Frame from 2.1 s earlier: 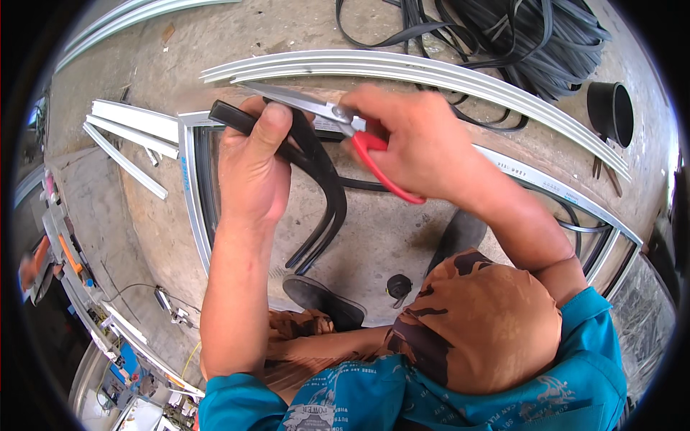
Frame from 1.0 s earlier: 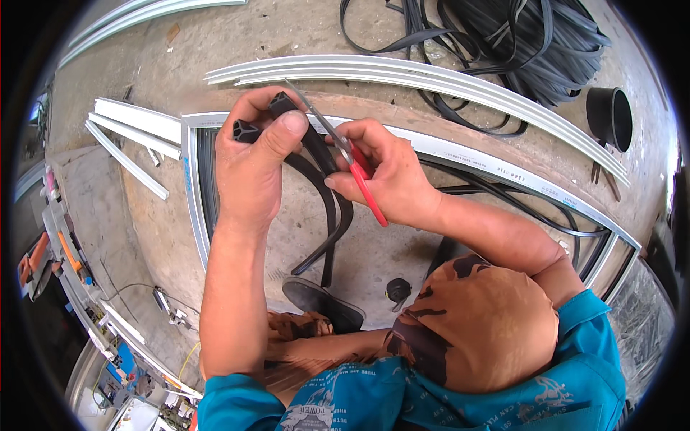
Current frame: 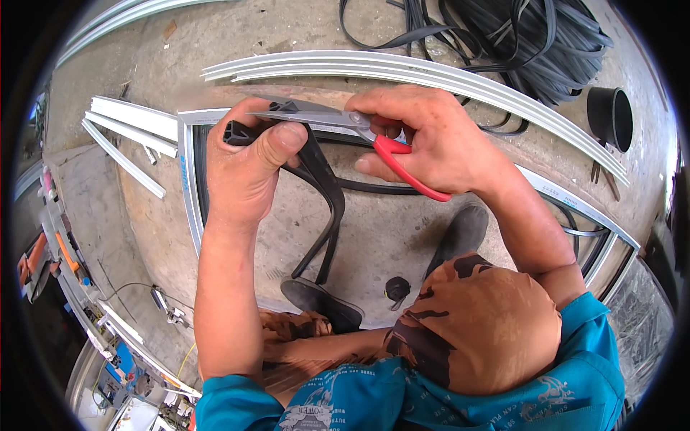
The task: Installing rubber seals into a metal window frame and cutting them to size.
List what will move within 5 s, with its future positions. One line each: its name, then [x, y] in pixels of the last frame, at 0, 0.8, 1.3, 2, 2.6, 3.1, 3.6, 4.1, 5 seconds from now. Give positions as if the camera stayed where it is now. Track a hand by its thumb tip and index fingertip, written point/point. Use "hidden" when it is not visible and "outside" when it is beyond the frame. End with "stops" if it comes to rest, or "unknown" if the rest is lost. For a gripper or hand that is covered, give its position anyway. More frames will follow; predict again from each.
red-handled scissors: [370, 131] [379, 119] [360, 175] [330, 122] [331, 98] [316, 112] [337, 114] [331, 122] [333, 148]
shorter pair of black rubber seals: [330, 189] [393, 263] [389, 267] stops
longer pair of black rubber seals: [555, 209] [555, 209] [329, 183] [348, 234] [369, 224] [357, 224] [383, 207] [388, 204] [259, 199]
left hand: [294, 127]/[284, 101] [430, 210]/[423, 189] [270, 130]/[270, 138] [315, 159]/[305, 152] [237, 148]/[245, 125] [259, 132]/[260, 117] [243, 139]/[249, 127] [254, 143]/[256, 128] [228, 131]/[239, 124]
right hand: [368, 161]/[354, 112] [369, 142]/[365, 103] [368, 181]/[350, 159] [316, 154]/[316, 116] [309, 156]/[307, 100] [308, 161]/[307, 105] [344, 161]/[313, 90] [335, 163]/[314, 101] [325, 187]/[323, 135]

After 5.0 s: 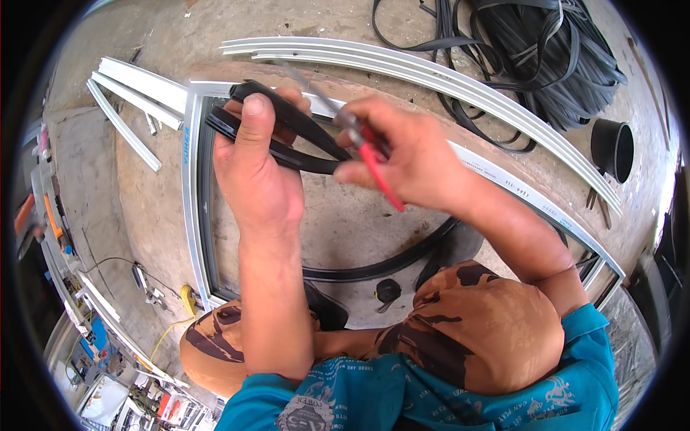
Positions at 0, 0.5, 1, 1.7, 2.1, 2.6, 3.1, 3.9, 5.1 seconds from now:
red-handled scissors: [357, 137] [354, 153] [372, 118] [360, 107] [360, 112] [368, 117] [359, 109] [449, 205] [342, 245]
longer pair of black rubber seals: [329, 157] [323, 154] [407, 198] [431, 190] [434, 191] [428, 191] [436, 189] [314, 197] [395, 192]
left hand: [258, 96]/[267, 93] [254, 125]/[264, 75] [222, 129]/[252, 72] [270, 120]/[276, 96] [281, 121]/[283, 89] [289, 127]/[279, 89] [281, 110]/[278, 88] [44, 190]/[45, 184] outside
right hand: [343, 175]/[348, 122] [346, 171]/[340, 132] [366, 168]/[344, 130] [352, 162]/[341, 82] [358, 171]/[343, 84] [370, 147]/[362, 103] [376, 128]/[358, 90] [465, 224]/[451, 197] [360, 263]/[363, 260]

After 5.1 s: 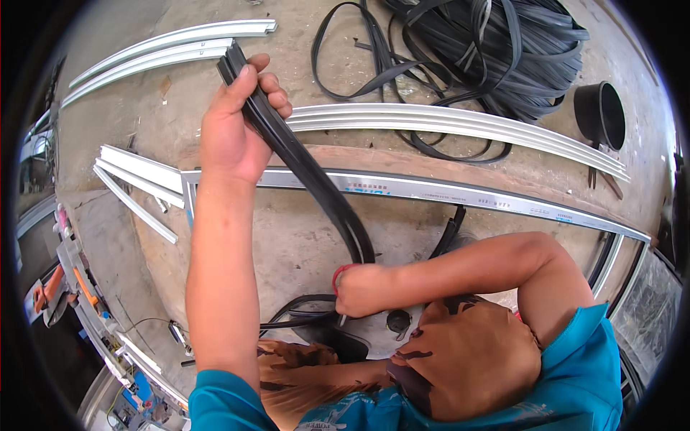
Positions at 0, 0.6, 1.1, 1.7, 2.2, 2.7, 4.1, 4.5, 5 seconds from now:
red-handled scissors: [339, 289] [352, 141] [347, 158] [341, 163] [343, 169] [349, 176] [347, 173] [349, 174] [350, 166]
longer pair of black rubber seals: [358, 242] [363, 243] [363, 243] [362, 243] [362, 240] [363, 242] [363, 246] [365, 240] [375, 251]
left hand: [245, 68]/[267, 60] [244, 137]/[263, 106] [268, 173]/[278, 144] [273, 178]/[284, 150] [272, 156]/[281, 142] [275, 161]/[276, 129] [277, 171]/[255, 144] [278, 175]/[260, 158] [271, 151]/[282, 128]
right hand: [357, 302]/[360, 298] [347, 187]/[347, 121] [344, 210]/[333, 137] [358, 173]/[339, 146] [345, 189]/[333, 154] [357, 187]/[335, 155] [351, 223]/[338, 147] [368, 190]/[343, 151] [340, 230]/[330, 154]

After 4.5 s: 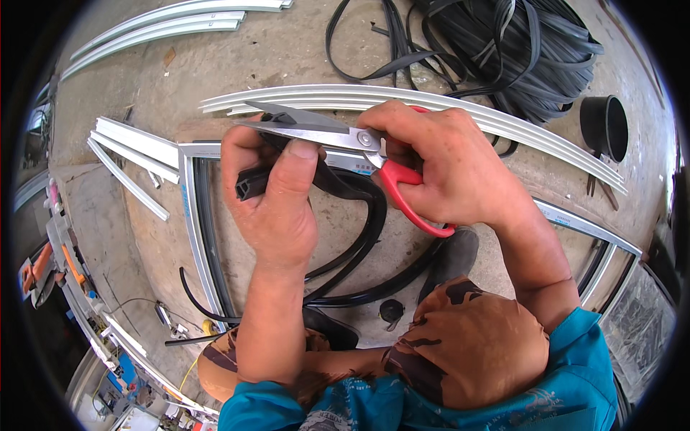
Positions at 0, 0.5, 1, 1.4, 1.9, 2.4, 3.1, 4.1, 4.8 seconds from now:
red-handled scissors: [373, 152] [372, 145] [551, 232] [572, 264] [505, 246] [525, 241] [439, 89] [288, 127] [192, 210]
longer pair of black rubber seals: [373, 224] [382, 237] [404, 278] [402, 278] [354, 289] [378, 281] stops
long flat dark grey rubber strip: [358, 79] [358, 79] [358, 79] [358, 79] [358, 79] [358, 79] [358, 79] [322, 19] [247, 228]
left hand: [303, 143]/[282, 124] [302, 114]/[312, 94] [426, 259]/[419, 231] [430, 274]/[421, 253] [504, 247]/[502, 233] [403, 269]/[396, 259] [239, 306]/[235, 298] [323, 263]/[349, 202] [219, 258]/[220, 249]
right hand: [390, 171]/[370, 128] [356, 210]/[351, 130] [538, 209]/[550, 204] [571, 241]/[572, 251] [508, 253]/[504, 227] [525, 252]/[526, 239] [451, 101]/[451, 82] [269, 164]/[270, 102] [213, 219]/[191, 207]

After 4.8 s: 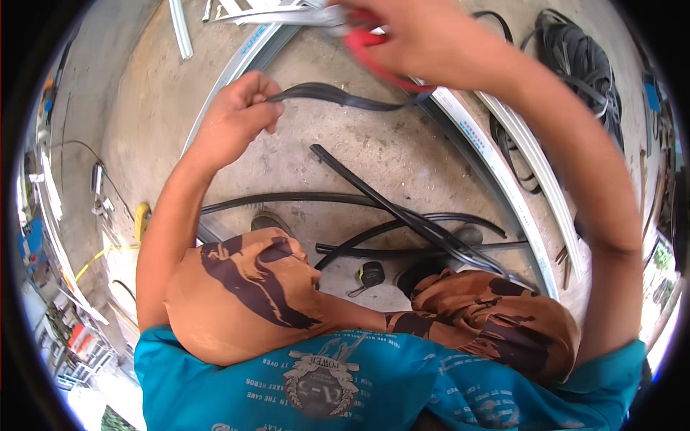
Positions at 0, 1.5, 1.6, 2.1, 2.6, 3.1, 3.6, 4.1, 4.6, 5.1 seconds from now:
red-handled scissors: [347, 24] [279, 60] [278, 60] [175, 55] [310, 34] [302, 18] [210, 77] [305, 51] [311, 38] [314, 39]
long flat dark grey rubber strip: [340, 97] [361, 132] [366, 132] [382, 77] [248, 221] [185, 131] [287, 145] [216, 173] [230, 153] [228, 143]
left hand: [273, 108]/[277, 101] [279, 251]/[290, 226] [300, 254]/[313, 226] [284, 155]/[291, 129] [188, 209]/[188, 210] [125, 236]/[121, 229] unknown
right hand: [363, 51]/[345, 22] [270, 83]/[276, 66] [269, 87]/[276, 66] [170, 77]/[188, 58] [293, 40]/[310, 29] [281, 37]/[299, 20] [214, 99]/[226, 77] [290, 64]/[305, 46] [297, 50]/[312, 33] [299, 47]/[317, 33]

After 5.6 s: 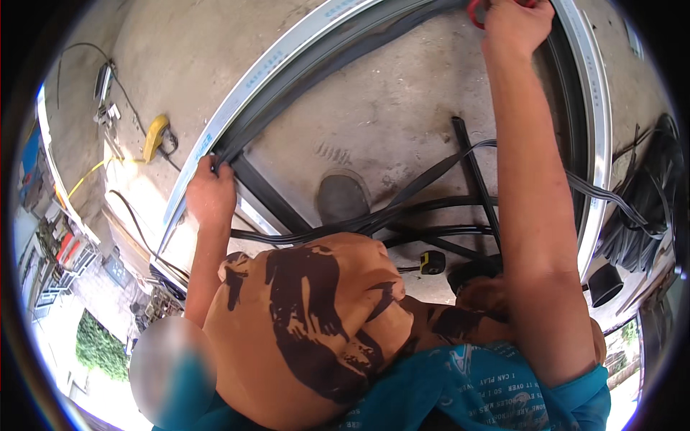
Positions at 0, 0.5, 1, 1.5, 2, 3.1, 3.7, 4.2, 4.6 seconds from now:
red-handled scissors: [485, 8] outside outside hidden hidden [523, 57] [454, 181] [418, 165] [401, 166]
long flat dark grey rubber strip: [313, 75] [320, 73] [345, 54] [319, 69] [301, 91] [284, 93] [364, 97] [366, 105] [360, 110]
left hand: [224, 166]/[215, 161] [233, 158]/[224, 161] [228, 158]/[219, 164] [227, 158]/[219, 163] [231, 159]/[221, 167] [242, 165]/[247, 167] [361, 120]/[361, 127] [362, 136]/[354, 142] [358, 141]/[348, 149]
right hand: outside outside outside outside outside [498, 18]/[510, 7] [450, 229]/[436, 160] [417, 222]/[405, 160] [403, 197]/[398, 158]

